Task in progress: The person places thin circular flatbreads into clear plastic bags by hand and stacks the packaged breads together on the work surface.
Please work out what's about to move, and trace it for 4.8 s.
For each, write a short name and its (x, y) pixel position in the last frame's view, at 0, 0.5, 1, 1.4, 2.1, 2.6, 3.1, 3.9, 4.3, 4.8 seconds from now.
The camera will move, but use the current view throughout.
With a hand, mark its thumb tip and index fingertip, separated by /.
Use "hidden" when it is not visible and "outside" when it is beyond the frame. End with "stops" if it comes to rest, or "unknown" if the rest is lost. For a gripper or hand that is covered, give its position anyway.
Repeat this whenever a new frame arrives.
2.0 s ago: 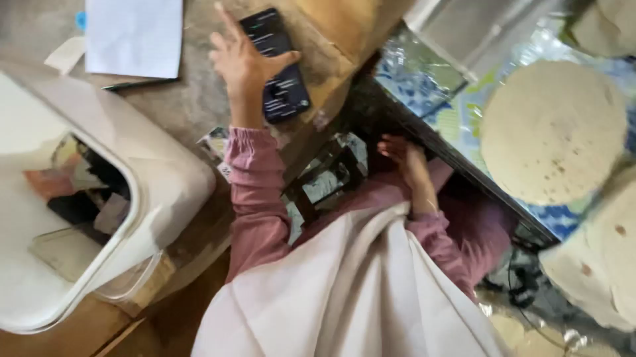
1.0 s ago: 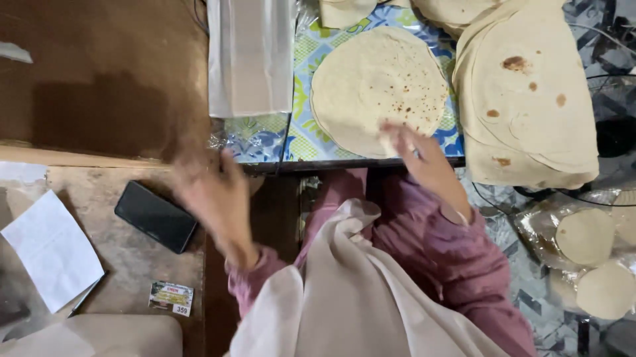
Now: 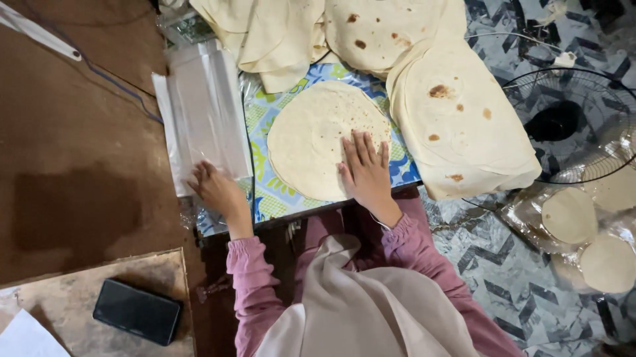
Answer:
clear plastic sheet: (207, 114) (210, 116) (233, 119) (249, 127) (291, 128) (269, 130) (273, 144) (274, 160) stops
left hand: (217, 170)/(202, 160) (223, 161)/(194, 156) (220, 144)/(209, 144) (253, 134)/(245, 117) (282, 131)/(283, 110) (201, 136)/(201, 120) (302, 153)/(297, 140) (298, 190)/(285, 175) (298, 186)/(282, 172) (309, 159)/(301, 150)
right hand: (343, 164)/(347, 137) (319, 177)/(320, 146) (273, 118)/(269, 117) (282, 111)/(274, 91) (375, 134)/(384, 102) (386, 140)/(373, 119) (381, 134)/(370, 107) (376, 139)/(380, 107) (402, 158)/(390, 126) (346, 157)/(334, 137)

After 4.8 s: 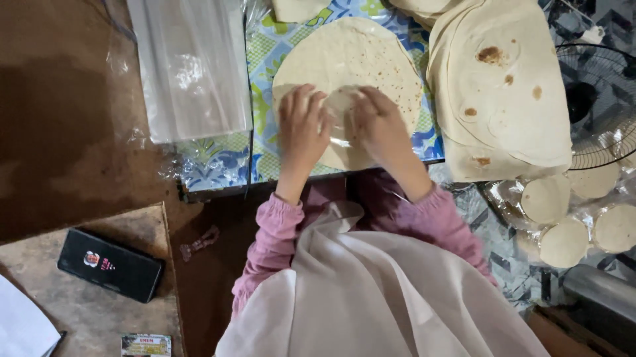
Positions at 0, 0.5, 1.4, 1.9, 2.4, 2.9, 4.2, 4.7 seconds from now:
clear plastic sheet: (282, 109) (291, 90) (289, 83) (289, 83) (289, 83) (289, 83) (233, 95) (294, 97)
brown-spotted round flatbreads: (507, 79) (507, 79) (516, 84) (513, 76) (627, 135) (367, 70) (346, 92) (346, 92)
left hand: (325, 112)/(317, 100) (351, 135)/(326, 83) (333, 109)/(323, 99) (334, 107)/(324, 96) (339, 117)/(325, 96) (265, 77)/(308, 59) (224, 100)/(221, 95) (291, 102)/(281, 86)
right hand: (367, 117)/(359, 92) (424, 85)/(454, 59) (533, 80)/(527, 76) (504, 63)/(526, 54) outside (460, 54)/(454, 52) (372, 109)/(375, 78) (322, 77)/(325, 59)

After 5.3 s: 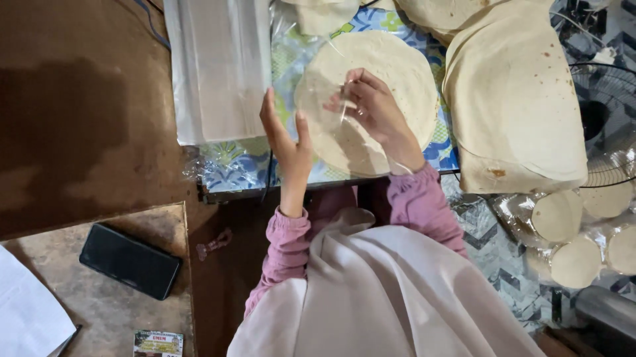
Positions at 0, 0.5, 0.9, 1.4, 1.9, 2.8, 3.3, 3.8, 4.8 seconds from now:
clear plastic sheet: (318, 104) (347, 135) (372, 136) (367, 125) (363, 99) (366, 95) (365, 100) (368, 102) (376, 100)
left hand: (300, 114)/(272, 90) (365, 135)/(316, 95) (374, 130)/(335, 65) (346, 111)/(335, 76) (251, 92)/(245, 74) (337, 104)/(307, 70) (303, 118)/(300, 90) (310, 131)/(307, 99) (331, 119)/(312, 89)
right hand: (350, 88)/(349, 83) (368, 135)/(363, 130) (413, 128)/(409, 120) (381, 131)/(396, 91) (352, 126)/(388, 89) (455, 92)/(443, 69) (431, 100)/(445, 67) (426, 101)/(429, 85) (441, 108)/(443, 97)

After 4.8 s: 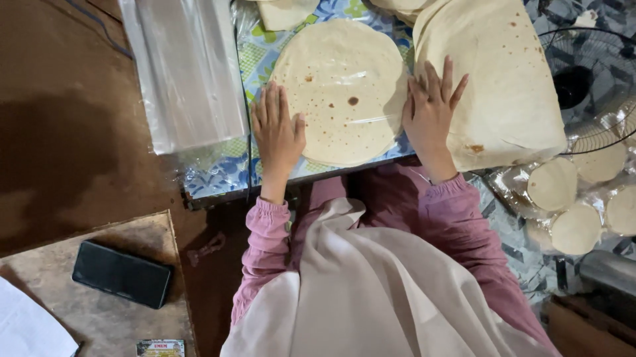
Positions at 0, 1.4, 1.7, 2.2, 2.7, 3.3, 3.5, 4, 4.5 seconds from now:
pale round flatbreads: (492, 67) (494, 77) (493, 77) (484, 75) (480, 66) (484, 62) (493, 62) (505, 70) (480, 222)
left hand: (301, 115)/(279, 87) (311, 116)/(280, 82) (309, 118)/(281, 85) (312, 119)/(286, 81) (391, 116)/(393, 100) (433, 83)/(438, 66) (437, 81)/(439, 74) (459, 116)/(464, 105) (431, 188)/(451, 106)
right hand: (410, 91)/(411, 80) (496, 72)/(486, 71) (504, 64)/(503, 78) (455, 87)/(457, 85) (433, 94)/(435, 90) (440, 53)/(441, 67) (449, 52)/(445, 62) (562, 79)/(552, 70) (533, 81)/(541, 66)

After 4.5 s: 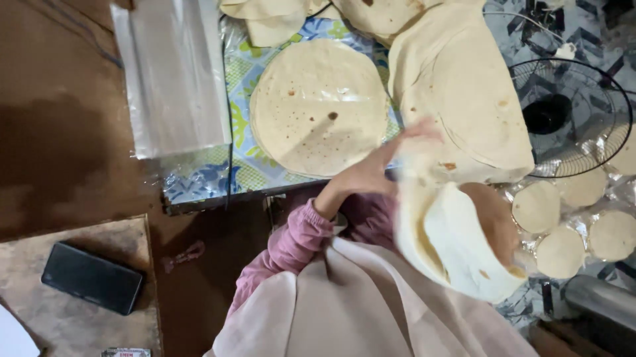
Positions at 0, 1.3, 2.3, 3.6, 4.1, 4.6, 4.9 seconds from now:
pale round flatbreads: (455, 233) (317, 111) stops
clear plastic sheet: hidden hidden (175, 90) (319, 113) (316, 113) (255, 99) (255, 104)
left hand: (407, 200)/(425, 124) (257, 92)/(274, 86) (197, 132)/(173, 124) (266, 120)/(260, 132) (272, 115)/(269, 112) (169, 121)/(117, 104) (273, 104)/(254, 69)
right hand: (498, 104)/(504, 91) (363, 101)/(367, 56) (325, 122)/(336, 85) (383, 90)/(382, 93) (375, 78)/(379, 86) (382, 76)/(393, 64) (371, 95)/(397, 42)

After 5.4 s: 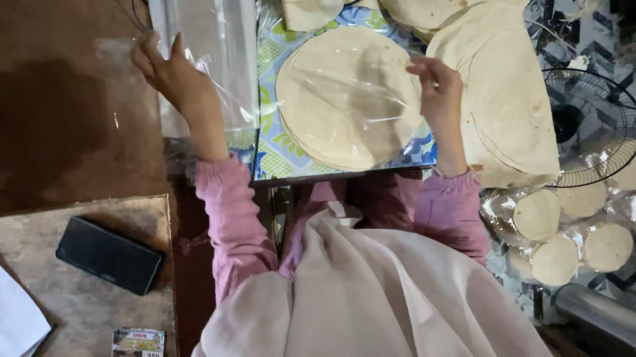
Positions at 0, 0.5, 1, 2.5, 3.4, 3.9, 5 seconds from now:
clear plastic sheet: (273, 89) (286, 85) (279, 88) (279, 92) (281, 92) (279, 91) (276, 94)
left hand: (185, 62)/(181, 37) (287, 103)/(305, 65) (288, 74)/(281, 65) (289, 89)/(276, 72) (314, 113)/(282, 72) (310, 133)/(287, 72) (307, 140)/(282, 73)
right hand: (425, 73)/(414, 60) (432, 46)/(405, 37) (419, 69)/(406, 75) (397, 82)/(389, 66) (411, 115)/(417, 70) (418, 125)/(417, 101) (382, 120)/(398, 87)

